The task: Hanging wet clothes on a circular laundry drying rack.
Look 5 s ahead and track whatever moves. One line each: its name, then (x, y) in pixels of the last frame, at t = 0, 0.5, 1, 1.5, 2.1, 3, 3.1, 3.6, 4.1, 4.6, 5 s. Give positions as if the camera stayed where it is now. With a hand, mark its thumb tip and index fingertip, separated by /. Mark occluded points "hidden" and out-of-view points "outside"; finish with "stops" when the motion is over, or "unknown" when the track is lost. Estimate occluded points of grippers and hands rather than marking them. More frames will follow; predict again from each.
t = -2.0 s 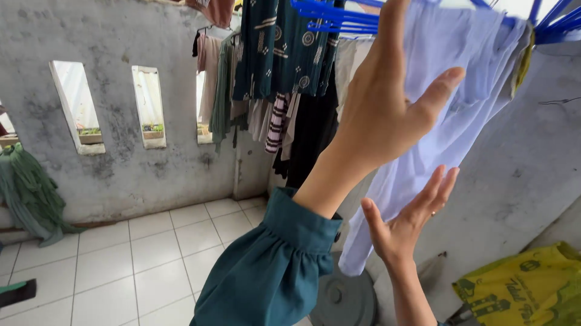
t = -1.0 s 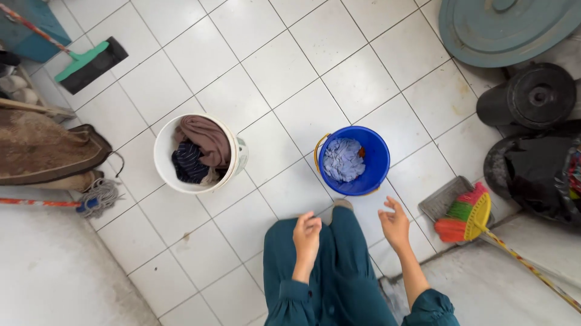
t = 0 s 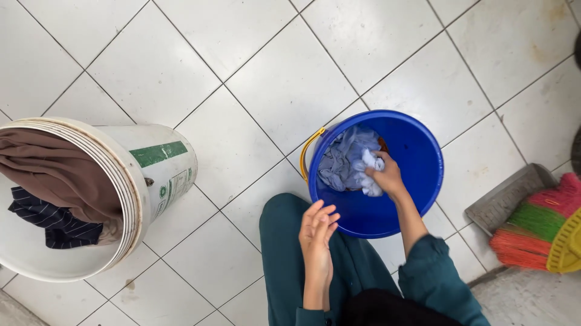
small white undershirt: (369, 168) (395, 211) (361, 173) (399, 227) (443, 248) (404, 194) (411, 192) (546, 302) (473, 233) outside hidden
small white tank top: hidden hidden hidden (388, 203) (446, 263) (404, 201) (408, 202) (539, 314) (472, 246) outside hidden
left hand: (323, 215)/(322, 202) (371, 213)/(371, 205) (363, 215)/(358, 204) (362, 187)/(400, 181) (465, 271)/(467, 236) (429, 229)/(417, 213) (427, 228)/(408, 209) (557, 300)/outside (496, 290)/(486, 281) outside unknown
right hand: (364, 172)/(373, 153) (394, 221)/(398, 193) (362, 186)/(362, 163) (414, 272)/(429, 261) (476, 211)/(408, 185) (396, 195)/(393, 181) (399, 189)/(402, 180) (556, 249)/(501, 239) (445, 236)/(468, 248) unknown

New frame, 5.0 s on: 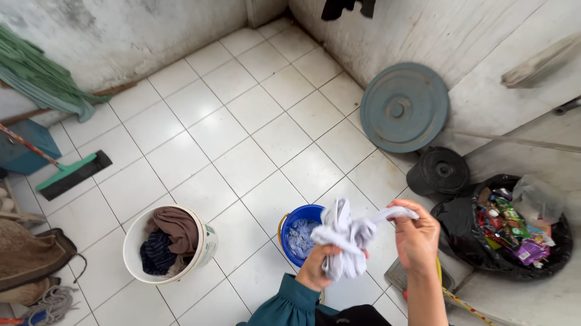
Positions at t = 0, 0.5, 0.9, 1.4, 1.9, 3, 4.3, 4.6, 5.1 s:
small white undershirt: (352, 234) (368, 227) (387, 210) (336, 225) (361, 235) (537, 191) (428, 214) (463, 206) hidden
small white tank top: (341, 245) (328, 267) (320, 267) (317, 233) (333, 234) (368, 173) (433, 161) (457, 157) outside
left hand: (337, 245)/(354, 225) (308, 270)/(342, 253) (303, 257)/(325, 236) (316, 241)/(324, 223) (357, 256)/(345, 222) (397, 184)/(398, 166) (450, 196)/(460, 151) (467, 198)/(487, 164) outside
right hand: (395, 212)/(395, 201) (437, 184)/(432, 171) (473, 172)/(470, 160) (338, 235)/(338, 228) (406, 233)/(382, 213) outside (483, 192)/(487, 161) (499, 201)/(520, 174) unknown

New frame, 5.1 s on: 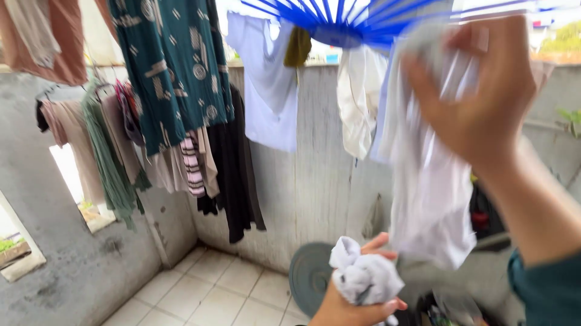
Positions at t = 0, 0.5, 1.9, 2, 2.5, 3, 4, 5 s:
small white undershirt: (431, 163) (422, 62) (345, 172) stops
small white tank top: (365, 276) (370, 192) (347, 311) (338, 321) outside outside outside outside
left hand: (392, 306)/(381, 247) (413, 216)/(399, 196) outside/(314, 325) outside/(288, 323) outside/(331, 319) (325, 314)/(318, 324) (351, 324)/(341, 324) outside
right hand: (421, 79)/(461, 47) outside (379, 266)/(376, 270) (377, 285)/(372, 290) outside (380, 303)/(369, 302) outside (405, 312)/(396, 313)

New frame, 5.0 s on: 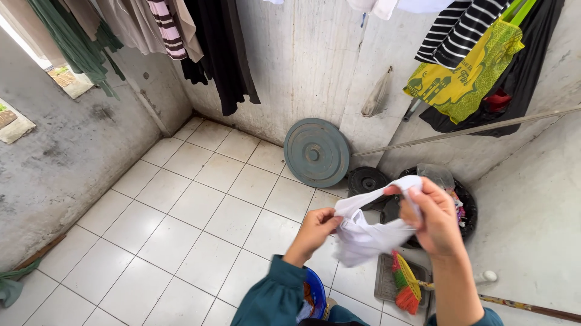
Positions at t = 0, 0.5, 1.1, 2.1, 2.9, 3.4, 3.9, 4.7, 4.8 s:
small white tank top: (372, 228) (356, 229) (342, 220) hidden outside (410, 12) hidden hidden hidden
left hand: (340, 216)/(345, 214) (322, 217)/(318, 225) (349, 211)/(332, 200) unknown
right hand: (410, 192)/(399, 191) (439, 204)/(426, 188) (354, 230)/(354, 197) unknown

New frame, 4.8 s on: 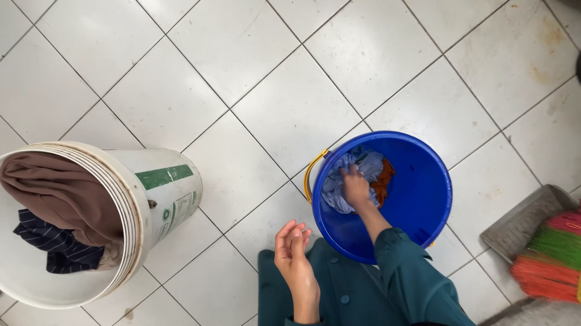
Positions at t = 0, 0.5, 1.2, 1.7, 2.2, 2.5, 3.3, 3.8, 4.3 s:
white tank top with brown print: (361, 186) (384, 203) (404, 233) (390, 219) (388, 188) (454, 211) hidden outside hidden
small pale lavender-white garment: hidden (368, 201) (404, 243) (388, 227) (390, 199) (455, 227) hidden outside hidden
left hand: (297, 231)/(296, 223) (365, 228)/(374, 224) (414, 235)/(416, 221) (370, 222)/(393, 219) (422, 228)/(412, 219) (483, 254)/(444, 232) unknown
right hand: (348, 189)/(340, 168) (409, 224)/(401, 212) (403, 212)/(388, 207) (418, 198)/(389, 186) (383, 191)/(379, 180) (447, 179)/(427, 166) unknown

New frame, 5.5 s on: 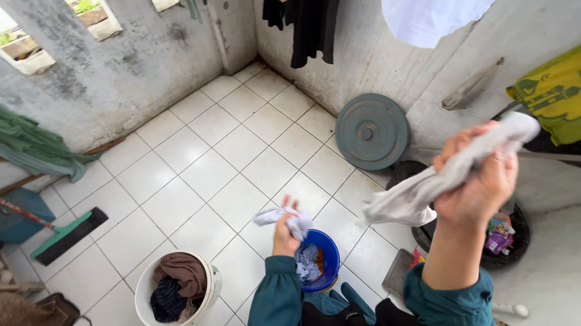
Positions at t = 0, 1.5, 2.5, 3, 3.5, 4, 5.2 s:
white tank top with brown print: (449, 174) (385, 224) (382, 254) outside outside outside outside
small pale lavender-white garment: (285, 220) (299, 183) (384, 172) (433, 68) outside (569, 0) outside
left hand: (290, 211)/(293, 198) (318, 176)/(314, 165) (410, 216)/(406, 199) (493, 32)/outside outside outside outside
right hand: (494, 141)/(484, 139) (442, 224)/(441, 222) (429, 243)/(440, 215) unknown

